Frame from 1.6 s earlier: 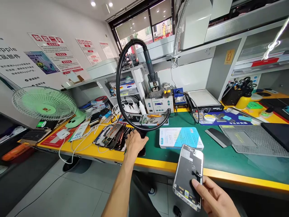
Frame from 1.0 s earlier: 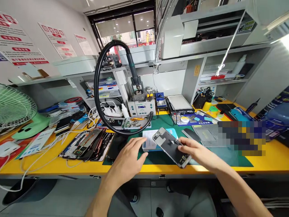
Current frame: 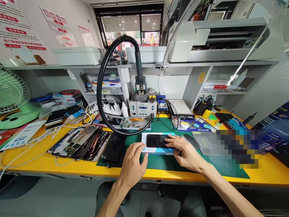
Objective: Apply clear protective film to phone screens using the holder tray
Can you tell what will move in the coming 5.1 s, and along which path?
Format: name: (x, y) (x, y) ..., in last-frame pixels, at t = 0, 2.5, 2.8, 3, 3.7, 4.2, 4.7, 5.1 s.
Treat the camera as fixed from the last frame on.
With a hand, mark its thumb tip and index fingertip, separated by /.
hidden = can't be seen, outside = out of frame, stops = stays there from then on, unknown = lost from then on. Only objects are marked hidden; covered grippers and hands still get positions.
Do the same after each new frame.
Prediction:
clear protective film: hidden outside (109, 166) (138, 165) (161, 139) stops
left hand: (145, 154)/(147, 146) (12, 142)/(15, 145) (113, 170)/(119, 176) (147, 177)/(154, 177) (150, 146)/(154, 133) (149, 144)/(152, 138) (148, 145)/(152, 138) (146, 144)/(151, 137)

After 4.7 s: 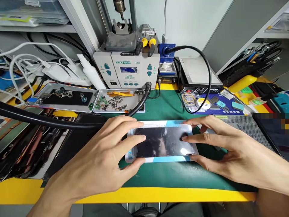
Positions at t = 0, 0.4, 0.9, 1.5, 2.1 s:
left hand: (139, 153)/(146, 141) (134, 153)/(144, 138) (130, 153)/(142, 139) stops

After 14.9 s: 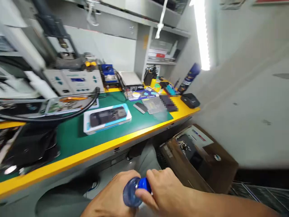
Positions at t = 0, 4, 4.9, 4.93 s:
left hand: (133, 211)/(139, 192) (86, 143)/(95, 143) (96, 119)/(99, 105) (96, 119)/(99, 105)

